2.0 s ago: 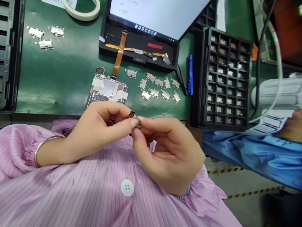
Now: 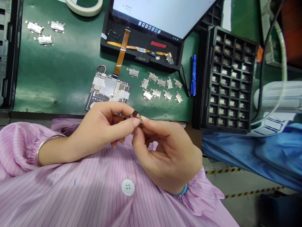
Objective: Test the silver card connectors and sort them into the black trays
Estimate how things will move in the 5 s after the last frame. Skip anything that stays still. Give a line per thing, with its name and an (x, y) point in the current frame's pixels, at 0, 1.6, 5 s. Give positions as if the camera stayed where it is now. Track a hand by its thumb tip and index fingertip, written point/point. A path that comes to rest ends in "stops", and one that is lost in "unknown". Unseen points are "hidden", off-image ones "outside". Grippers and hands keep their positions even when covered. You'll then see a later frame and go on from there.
silver card connector: (134, 117) (195, 138) hidden
small black SIM card tray: (141, 121) (208, 144) hidden
left hand: (143, 124)/(140, 127) (197, 153)/(211, 131) (85, 90)/(86, 87)
right hand: (135, 129)/(133, 123) (217, 145)/(202, 154) unknown

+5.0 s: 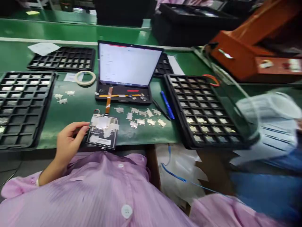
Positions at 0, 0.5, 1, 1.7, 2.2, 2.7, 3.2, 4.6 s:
silver card connector: (63, 101) (66, 100) (73, 120) (89, 131) (109, 144) (112, 145) (113, 149) (112, 151)
small black SIM card tray: hidden hidden (164, 150) (136, 144) (120, 147) (125, 148) (124, 149) (122, 153)
left hand: (86, 127)/(88, 125) (65, 106)/(68, 106) (77, 121)/(71, 120) (96, 137)/(96, 148) (101, 143)/(103, 154) (118, 148)/(118, 148) (119, 155)/(123, 153) (119, 154)/(120, 158)

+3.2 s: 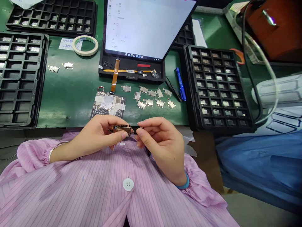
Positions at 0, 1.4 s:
left hand: (129, 135)/(132, 133) (128, 134)/(128, 138)
right hand: (137, 129)/(140, 126) (134, 131)/(135, 130)

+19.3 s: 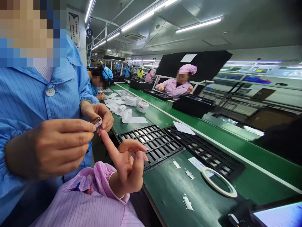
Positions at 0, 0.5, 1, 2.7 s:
right hand: (135, 146)/(145, 147) (140, 144)/(146, 146) (147, 142)/(153, 144) unknown

